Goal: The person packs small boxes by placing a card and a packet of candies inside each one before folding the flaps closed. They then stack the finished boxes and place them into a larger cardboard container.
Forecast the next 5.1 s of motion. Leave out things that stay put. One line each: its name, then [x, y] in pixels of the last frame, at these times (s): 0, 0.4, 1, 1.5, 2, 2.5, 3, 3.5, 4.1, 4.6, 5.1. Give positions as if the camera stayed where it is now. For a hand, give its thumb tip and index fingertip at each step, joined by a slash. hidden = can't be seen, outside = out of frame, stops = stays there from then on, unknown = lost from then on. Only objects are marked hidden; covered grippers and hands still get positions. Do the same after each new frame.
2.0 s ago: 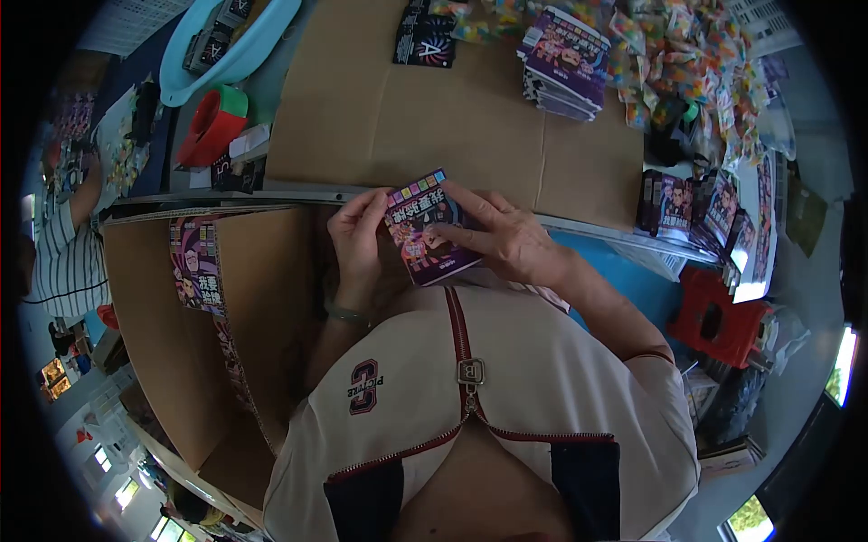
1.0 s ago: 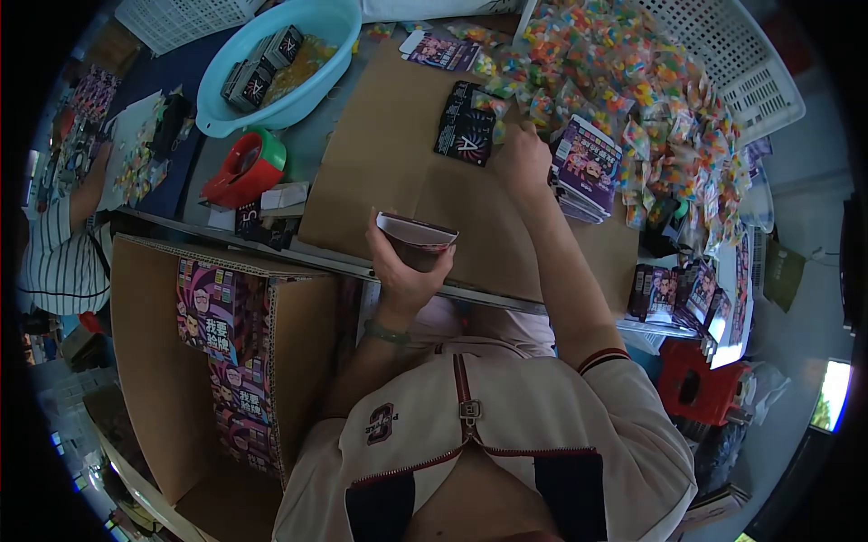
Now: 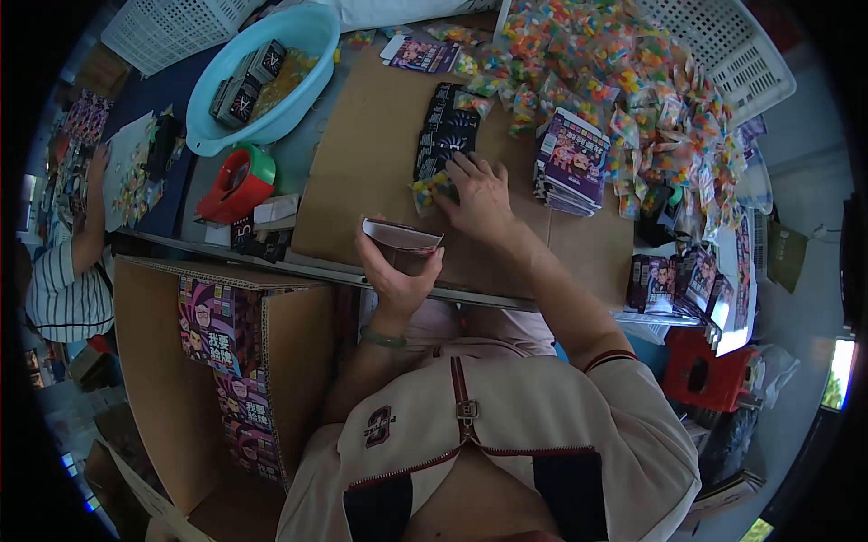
small purple printed box: [401, 244] [402, 245] [404, 243] [420, 246] [417, 244] [411, 246] [449, 260] [454, 259] [451, 268] [454, 266] [494, 270]
clear packet of colorful candies: [431, 191] [433, 192] [417, 219] [431, 224] [456, 210] [408, 228] hidden hidden hidden hidden hidden
black printed playing cards: [437, 169] [439, 172] [401, 208] [411, 207] [430, 203] [410, 231] hidden hidden hidden hidden hidden
left hand: [438, 252]/[368, 218] [437, 252]/[368, 218] [434, 250]/[365, 216] [442, 270]/[393, 212] [447, 250]/[376, 216] [447, 252]/[367, 221] [433, 261]/[414, 242] [418, 257]/[419, 246] [421, 258]/[420, 248] [435, 261]/[439, 241] [474, 251]/[477, 238]
right hand: [441, 196]/[451, 163] [455, 160]/[463, 134] [428, 219]/[427, 203] [429, 237]/[427, 206] [471, 200]/[447, 177] [441, 231]/[429, 200] [458, 261]/[476, 226] [481, 257]/[498, 231] [484, 276]/[485, 262] [481, 270]/[475, 258] [479, 290]/[494, 247]

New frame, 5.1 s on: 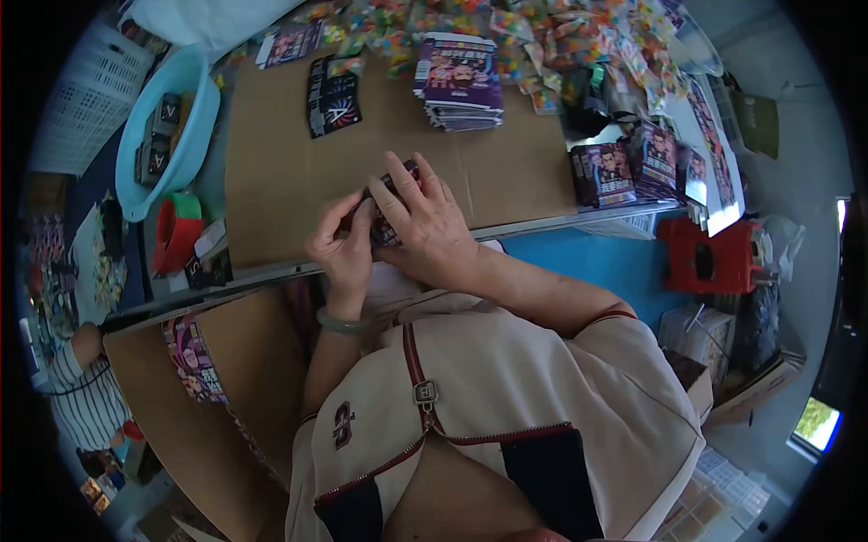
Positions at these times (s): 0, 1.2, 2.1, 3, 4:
small purple printed box: [389, 214] [613, 168] stops
small purple printed box: [457, 69] [450, 65] [429, 108] [416, 261] [423, 296]
left hand: [366, 203]/[362, 190] [434, 74]/[420, 63] [395, 98]/[379, 66] [378, 254]/[375, 238] [400, 275]/[398, 265]
right hand: [387, 240]/[379, 191] [442, 81]/[458, 48] [412, 78]/[426, 74] [420, 228]/[424, 209] [440, 264]/[436, 261]

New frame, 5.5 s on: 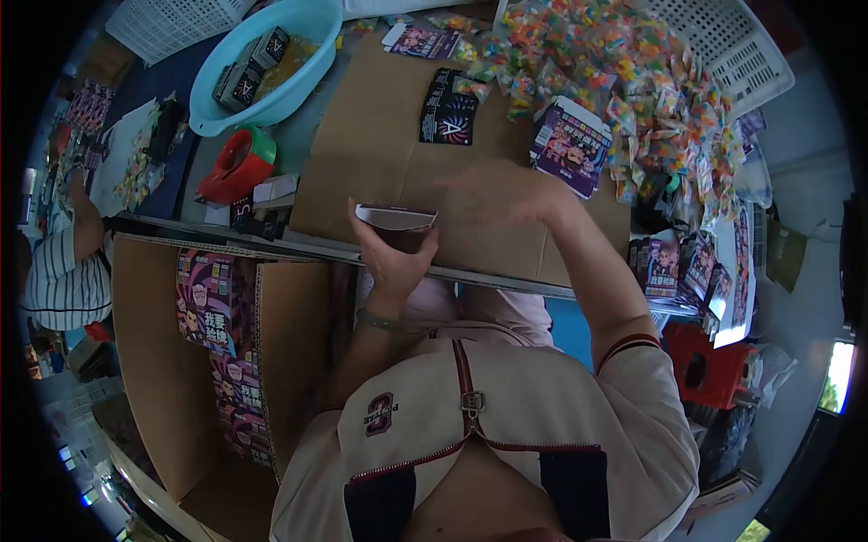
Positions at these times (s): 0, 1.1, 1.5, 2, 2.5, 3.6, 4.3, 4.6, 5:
small purple printed box: [397, 226] [399, 230] [397, 231] [398, 228] [399, 228] [413, 218] [423, 210] stops
clear packet of colorful candies: hidden [438, 179] [444, 182] [444, 182] [445, 206] hidden hidden hidden hidden
black printed playing cards: [448, 127] [435, 149] [443, 151] [440, 156] [418, 198] [418, 207] hidden hidden hidden
left hand: [437, 231]/[353, 199] [435, 232]/[362, 200] [433, 233]/[358, 201] [434, 234]/[361, 200] [433, 233]/[361, 202] [440, 227]/[365, 193] [401, 219]/[392, 204] [394, 198]/[391, 190] [408, 211]/[405, 196]
right hand: [462, 208]/[451, 187] [428, 172]/[443, 137] [459, 146]/[465, 130] [452, 159]/[467, 135] [444, 222]/[441, 197] [445, 196]/[436, 171] [452, 215]/[450, 204] [448, 202]/[445, 184] [445, 213]/[438, 196]

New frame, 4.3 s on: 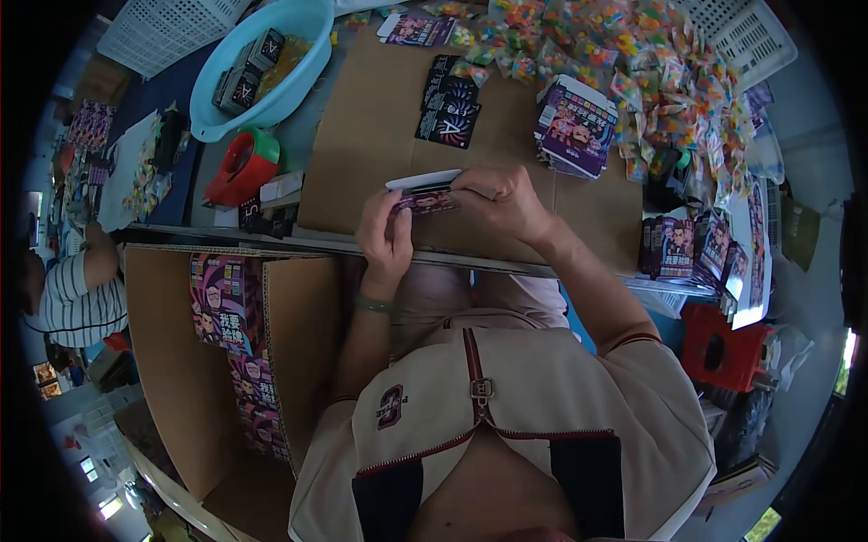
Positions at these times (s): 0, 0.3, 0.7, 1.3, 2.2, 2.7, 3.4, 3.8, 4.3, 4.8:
small purple printed box: [427, 198] [428, 195] [430, 201] [471, 210] [682, 243] stops
small purple printed box: [576, 126] [576, 126] [576, 126] [576, 126] [580, 149] [456, 208] [457, 275] [478, 311] stops
left hand: [406, 208]/[395, 194] [397, 188]/[394, 180] [411, 200]/[407, 185] [435, 198]/[436, 182] [582, 132]/[581, 125] [427, 208]/[413, 173] [434, 258]/[435, 238] [449, 289]/[453, 282] [469, 293]/[471, 285] [467, 292]/[476, 280]
right hand: [457, 202]/[455, 191] [452, 188]/[447, 170] [450, 200]/[440, 183] [457, 238]/[465, 190] [626, 171]/[646, 138] [466, 181]/[469, 177] [486, 247]/[487, 236] [500, 284]/[496, 268] [503, 283]/[500, 278] [501, 287]/[495, 281]

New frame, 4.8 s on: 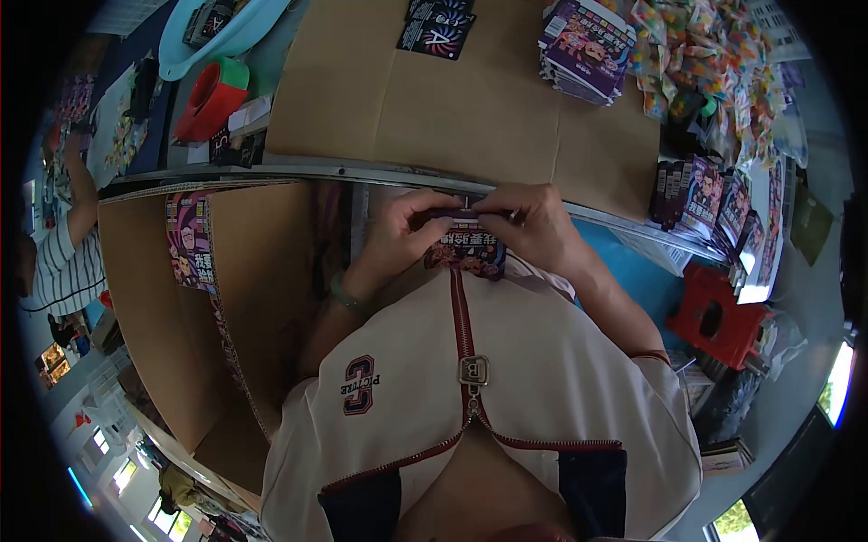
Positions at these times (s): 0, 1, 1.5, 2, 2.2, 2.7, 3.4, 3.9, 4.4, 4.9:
small purple printed box: [465, 243] [407, 139] [369, 133] [374, 127] stops
clear packet of colorful candies: hidden outside outside outside outside [435, 43] [435, 43] [435, 43] [426, 43] [430, 50]
left hand: [448, 221]/[460, 207] [350, 140]/[332, 120] [419, 122]/[301, 110] [415, 126]/[317, 106] [416, 126]/[322, 104] [420, 130]/[326, 104] stops
right hand: [488, 218]/[481, 210] [453, 156]/[428, 124] [406, 133]/[401, 117] outside [448, 2]/outside [444, 16]/outside [442, 3]/outside [466, 5]/outside [429, 52]/[439, 17] [453, 32]/[464, 12]

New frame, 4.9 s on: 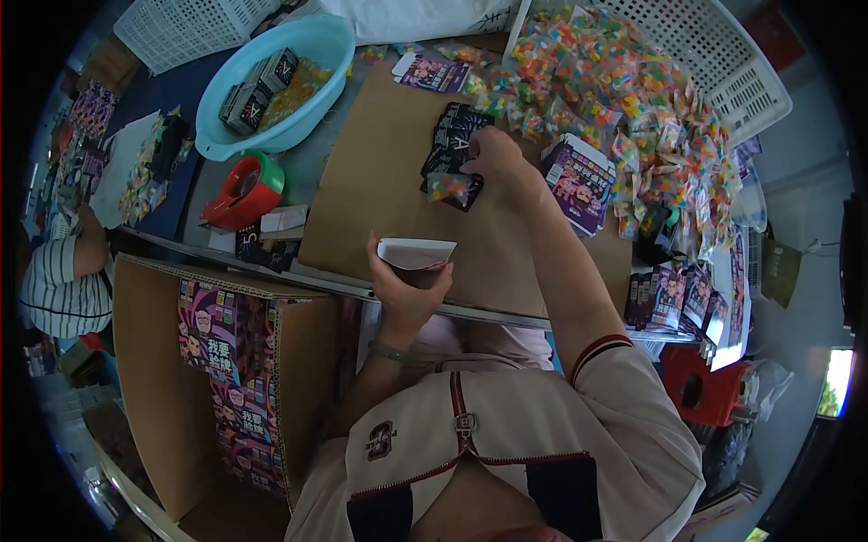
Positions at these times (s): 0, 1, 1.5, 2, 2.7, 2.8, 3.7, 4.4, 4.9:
small purple printed box: [415, 260] [424, 264] [416, 263] [436, 268] [436, 266] [437, 266] [451, 279] [460, 281] [608, 275]
black printed playing cards: [452, 183] [426, 245] [421, 239] [431, 256] [427, 260] [432, 257] hidden hidden hidden
left hand: [449, 267]/[374, 232] [449, 264]/[377, 231] [448, 266]/[375, 234] [413, 274]/[402, 259] [411, 275]/[398, 256] [409, 276]/[402, 257] [420, 280]/[416, 264] [427, 275]/[431, 264] [572, 176]/[548, 153]
right hand: [468, 172]/[478, 153] [450, 236]/[401, 222] [459, 260]/[458, 233] [454, 265]/[455, 244] [455, 270]/[446, 246] [456, 270]/[455, 250] [467, 282]/[462, 270] [467, 301]/[463, 274] [596, 277]/[614, 252]

